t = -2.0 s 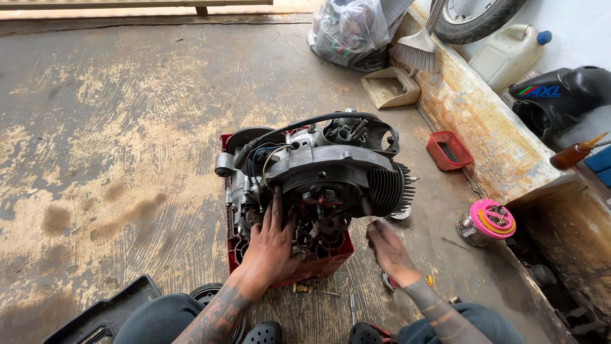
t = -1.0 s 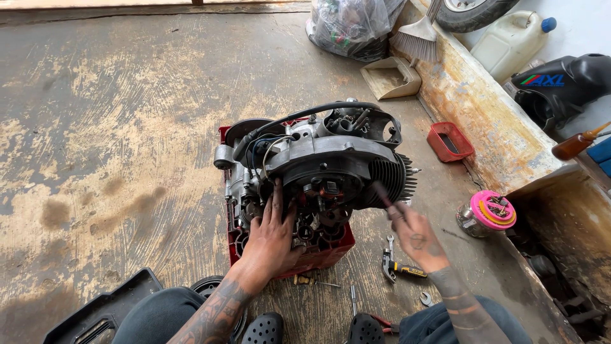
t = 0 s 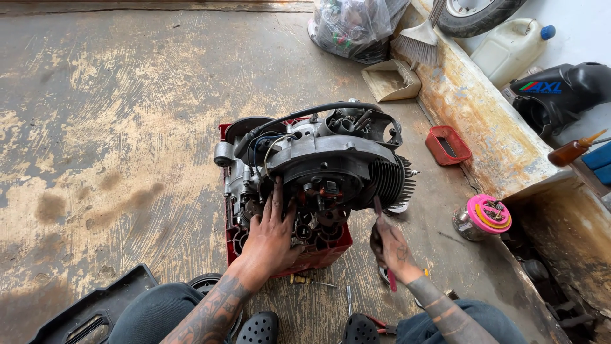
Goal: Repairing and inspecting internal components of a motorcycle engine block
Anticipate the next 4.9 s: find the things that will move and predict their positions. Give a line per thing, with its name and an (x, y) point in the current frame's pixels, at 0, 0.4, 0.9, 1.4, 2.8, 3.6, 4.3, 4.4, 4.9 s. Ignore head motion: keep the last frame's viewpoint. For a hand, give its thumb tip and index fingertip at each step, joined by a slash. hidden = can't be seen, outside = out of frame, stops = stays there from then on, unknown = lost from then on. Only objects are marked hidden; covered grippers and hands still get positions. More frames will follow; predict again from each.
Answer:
red-handled toothbrush with dirty bristles: (385, 243) (374, 240) (406, 215) (408, 217) (409, 209) (411, 202) (413, 220) (411, 216) (411, 205)
right hand: (379, 220)/(375, 243) (363, 232)/(367, 247) (404, 193)/(403, 216) (402, 194)/(401, 216) (402, 183)/(397, 207) (404, 181)/(397, 199) (407, 199)/(399, 222) (405, 197)/(399, 219) (404, 186)/(399, 207)

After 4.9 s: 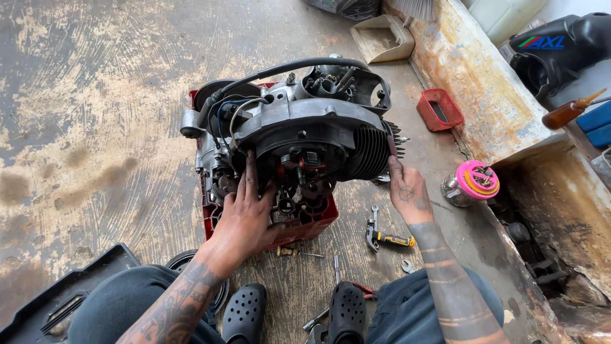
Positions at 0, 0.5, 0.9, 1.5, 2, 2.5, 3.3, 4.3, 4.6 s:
red-handled toothbrush with dirty bristles: (399, 177) (374, 181) (354, 169) (351, 170) (340, 175) (341, 201) (312, 304) stops
left hand: (285, 229)/(273, 182) (288, 229)/(274, 182) (292, 213)/(278, 161) (292, 206)/(283, 152) (295, 203)/(285, 156) (289, 218)/(284, 163) (205, 237)/(215, 216) (110, 162)/(114, 148) (32, 196)/(40, 181)
right hand: (393, 156)/(386, 179) (367, 161)/(363, 185) (353, 149)/(352, 178) (352, 150)/(352, 177) (346, 155)/(350, 180) (334, 182)/(331, 194) (308, 258)/(306, 248) unknown

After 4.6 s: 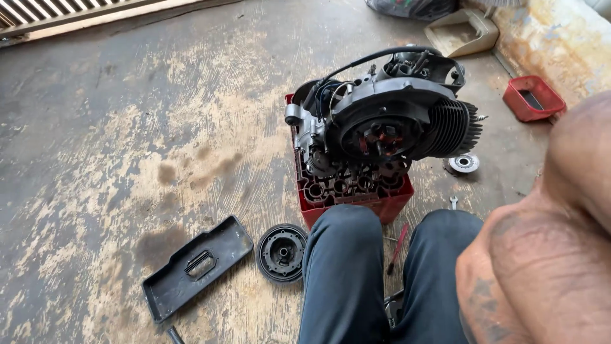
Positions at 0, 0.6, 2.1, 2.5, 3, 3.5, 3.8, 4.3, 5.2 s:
red-handled toothbrush with dirty bristles: (397, 248) (397, 248) (408, 252) (396, 248) (448, 123) (439, 128) (457, 120) (468, 126) (476, 128)
left hand: (228, 147)/(232, 138) (255, 148)/(262, 142) (375, 161)/(372, 143) (372, 160)/(366, 137) (380, 155)/(377, 138) (375, 155)/(373, 131) (381, 154)/(381, 125) (378, 156)/(379, 121) (381, 164)/(380, 119)

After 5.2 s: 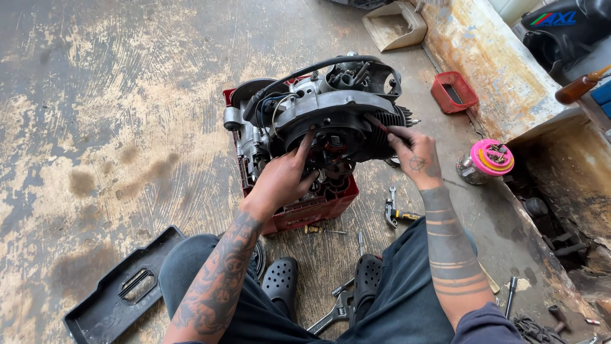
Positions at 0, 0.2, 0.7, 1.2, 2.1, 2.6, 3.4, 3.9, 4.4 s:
red-handled toothbrush with dirty bristles: (399, 140) (396, 137) (387, 141) (400, 139) (424, 138) (410, 159) (401, 161) (406, 166) (401, 173)
right hand: (389, 136)/(384, 128) (388, 135)/(384, 128) (379, 135)/(376, 127) (392, 137)/(389, 130) (427, 140)/(424, 136) (409, 141)/(408, 139) (399, 149)/(397, 148) (405, 151)/(404, 150) (399, 162)/(397, 165)

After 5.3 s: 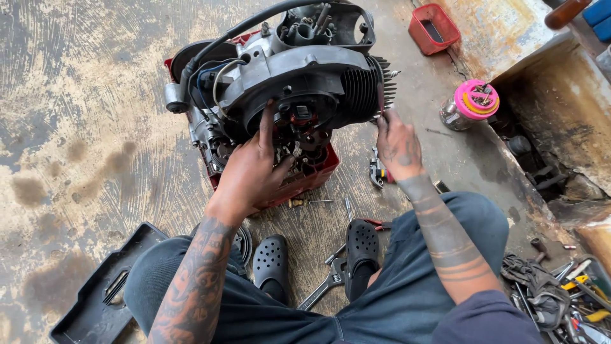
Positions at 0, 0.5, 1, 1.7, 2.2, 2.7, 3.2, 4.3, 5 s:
red-handled toothbrush with dirty bristles: (385, 132) (414, 146) (392, 129) (393, 135) (346, 164) (333, 158) (330, 155) (349, 148) (337, 155)
right hand: (380, 121)/(376, 121) (409, 143)/(405, 144) (391, 119)/(389, 118) (396, 125)/(389, 126) (344, 151)/(341, 156) (328, 144)/(329, 147) (320, 150)/(321, 152) (341, 145)/(344, 147) (331, 155)/(333, 158)

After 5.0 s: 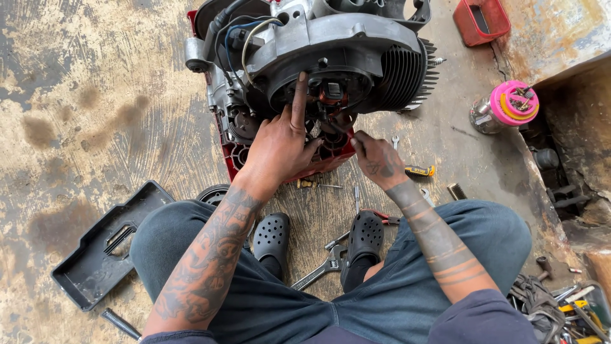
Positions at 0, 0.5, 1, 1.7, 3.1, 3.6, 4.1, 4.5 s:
red-handled toothbrush with dirty bristles: (359, 142) (350, 135) (316, 140) (313, 139) (375, 118) (376, 125) (387, 117) (368, 114)
left hand: (320, 138)/(300, 79) (319, 139)/(301, 79) (297, 161)/(285, 112) (244, 169)/(237, 133) (252, 172)/(235, 130) (254, 174)/(236, 126) (261, 176)/(242, 125) (262, 175)/(242, 125)
right hand: (353, 141)/(354, 145) (346, 133)/(345, 130) (305, 130)/(303, 127) (288, 130)/(302, 141) (372, 119)/(383, 126) (380, 125)/(388, 132) (392, 117)/(389, 128) (363, 112)/(366, 113)

